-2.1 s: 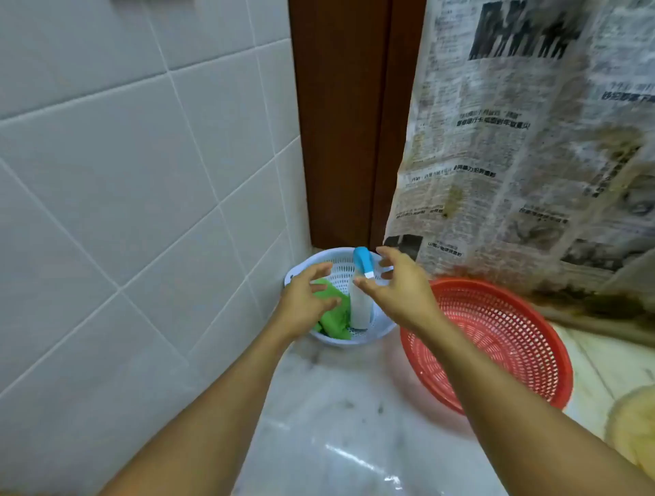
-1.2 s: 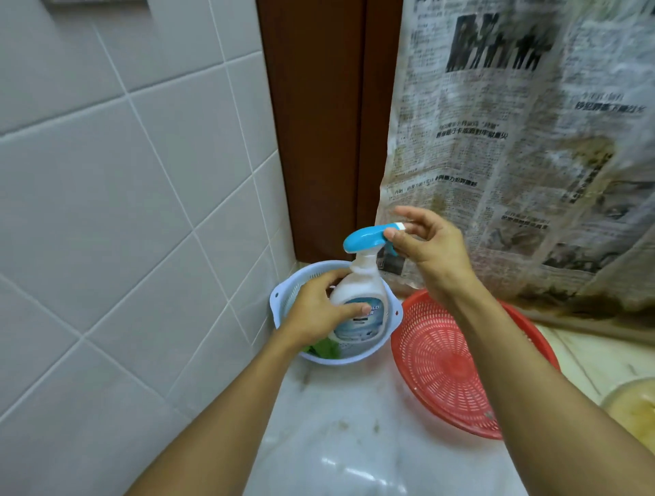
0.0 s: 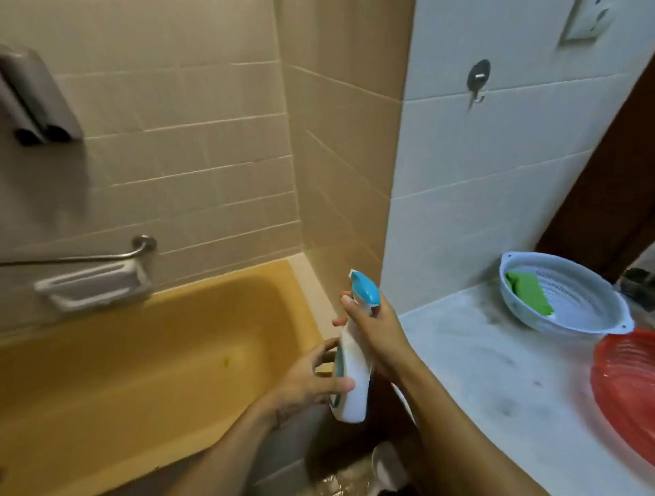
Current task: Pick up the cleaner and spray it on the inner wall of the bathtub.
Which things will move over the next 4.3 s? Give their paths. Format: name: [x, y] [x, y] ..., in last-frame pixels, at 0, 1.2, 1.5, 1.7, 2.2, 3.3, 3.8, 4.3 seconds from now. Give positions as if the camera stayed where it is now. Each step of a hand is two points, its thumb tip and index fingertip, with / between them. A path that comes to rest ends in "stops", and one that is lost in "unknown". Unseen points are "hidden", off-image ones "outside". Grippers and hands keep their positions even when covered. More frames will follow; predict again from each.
white spray bottle with blue trigger head: [355, 353] [203, 388] [221, 371] [234, 362] [245, 354] [150, 395] [94, 409] outside
left hand: [359, 386]/[347, 341] [202, 393]/[197, 382] [220, 376]/[216, 364] [232, 368]/[229, 353] [241, 361]/[240, 347] [149, 400]/[142, 393] [93, 417]/[82, 410] outside
right hand: [343, 298]/[346, 294] [186, 352]/[189, 356] [207, 336]/[211, 338] [223, 329]/[226, 334] [232, 317]/[237, 321] [122, 361]/[130, 366] [58, 374]/[70, 380] outside

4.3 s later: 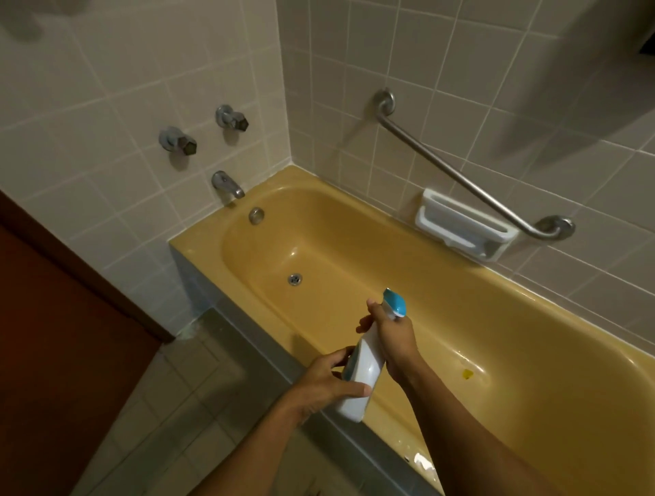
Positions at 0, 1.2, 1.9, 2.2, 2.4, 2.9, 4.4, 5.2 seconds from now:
white spray bottle with blue trigger head: [368, 357] [301, 288] [279, 291] [271, 302] [268, 311] [262, 332] outside outside
left hand: [370, 388]/[362, 351] [304, 306]/[297, 288] [283, 309]/[275, 288] [273, 323]/[265, 301] [269, 334]/[261, 312] [261, 360]/[255, 328] outside outside
right hand: [369, 303]/[367, 316] [297, 244]/[300, 252] [273, 251]/[275, 258] [268, 264]/[269, 272] [264, 266]/[267, 273] [260, 280]/[262, 291] outside outside

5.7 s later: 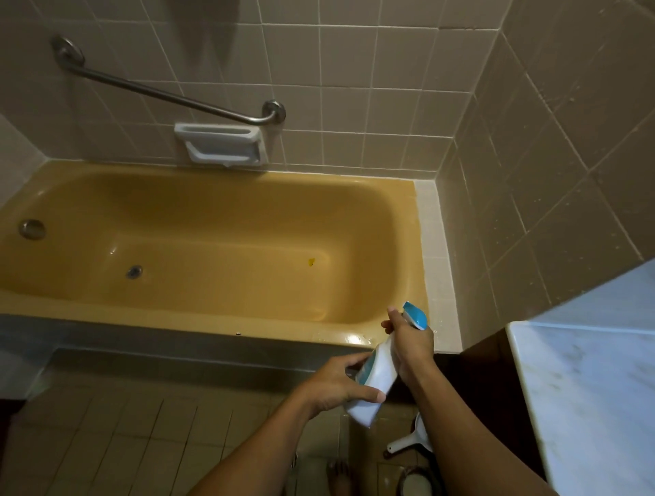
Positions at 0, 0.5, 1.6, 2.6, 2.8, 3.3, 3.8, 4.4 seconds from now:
white spray bottle with blue trigger head: [384, 367] [302, 384] [182, 340] [69, 317] [51, 312] [63, 309] [161, 311] [230, 275]
left hand: [385, 397]/[378, 354] [316, 418]/[292, 391] [196, 363]/[178, 344] [71, 332]/[70, 317] [56, 327]/[55, 313] [59, 321]/[59, 309] [147, 327]/[161, 309] [225, 300]/[228, 268]
right hand: [389, 309]/[391, 320] [277, 332]/[285, 346] [139, 297]/[151, 304] [38, 278]/[53, 291] [11, 278]/[28, 283] [37, 275]/[51, 284] [163, 264]/[170, 278] [229, 221]/[237, 234]

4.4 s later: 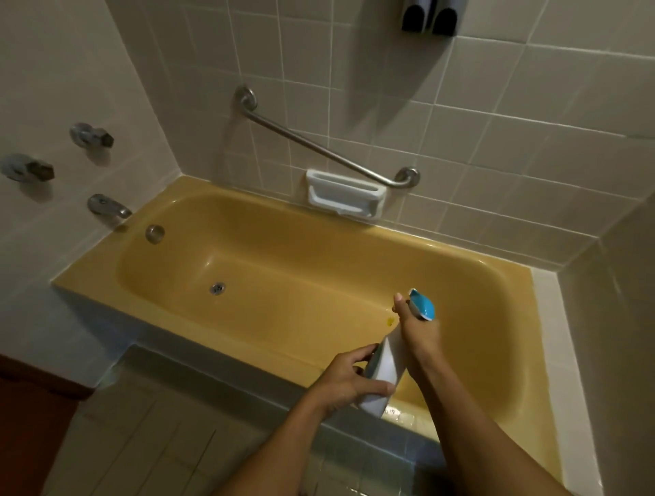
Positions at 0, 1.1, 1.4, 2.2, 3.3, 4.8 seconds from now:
white spray bottle with blue trigger head: [391, 357] [509, 426] [532, 480] [441, 478] outside hidden
left hand: [395, 390]/[384, 345] [516, 465]/[498, 407] outside/[532, 470] outside/[427, 454] outside unknown
right hand: [397, 297]/[397, 311] [537, 365]/[531, 376] [556, 412]/[546, 424] [424, 408]/[425, 418] outside unknown

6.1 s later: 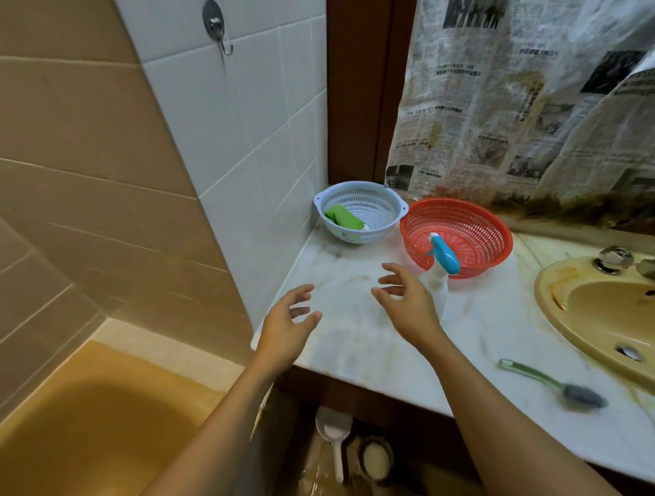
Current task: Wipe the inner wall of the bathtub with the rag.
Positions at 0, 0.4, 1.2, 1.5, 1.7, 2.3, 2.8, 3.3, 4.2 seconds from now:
green rag: [345, 218] [345, 218] [339, 221] [344, 199] [347, 206] [249, 336] outside outside [106, 495]
left hand: [318, 312]/[314, 287] [313, 234]/[310, 217] [322, 215]/[319, 201] [335, 194]/[333, 174] [317, 198]/[330, 181] [241, 316]/[255, 306] outside outside outside
right hand: [374, 289]/[382, 266] [363, 225]/[367, 209] [343, 216]/[339, 212] [348, 191]/[339, 183] [353, 188]/[343, 183] [267, 340]/[256, 320] [193, 484]/[154, 495] outside [143, 447]/[119, 459]

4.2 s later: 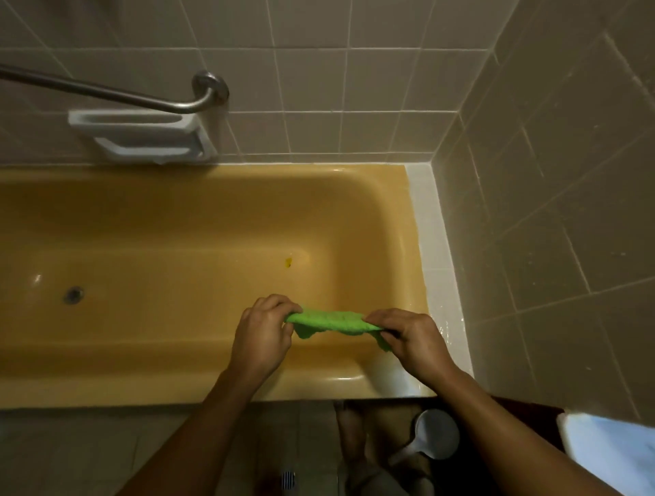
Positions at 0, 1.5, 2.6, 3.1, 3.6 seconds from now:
green rag: [336, 323] [331, 356] [311, 345] [301, 350] [290, 356]
left hand: [289, 329]/[300, 311] [300, 346]/[308, 338] [253, 365]/[251, 364] stops
right hand: [383, 334]/[366, 319] [333, 361]/[316, 342] [314, 354]/[308, 351] unknown

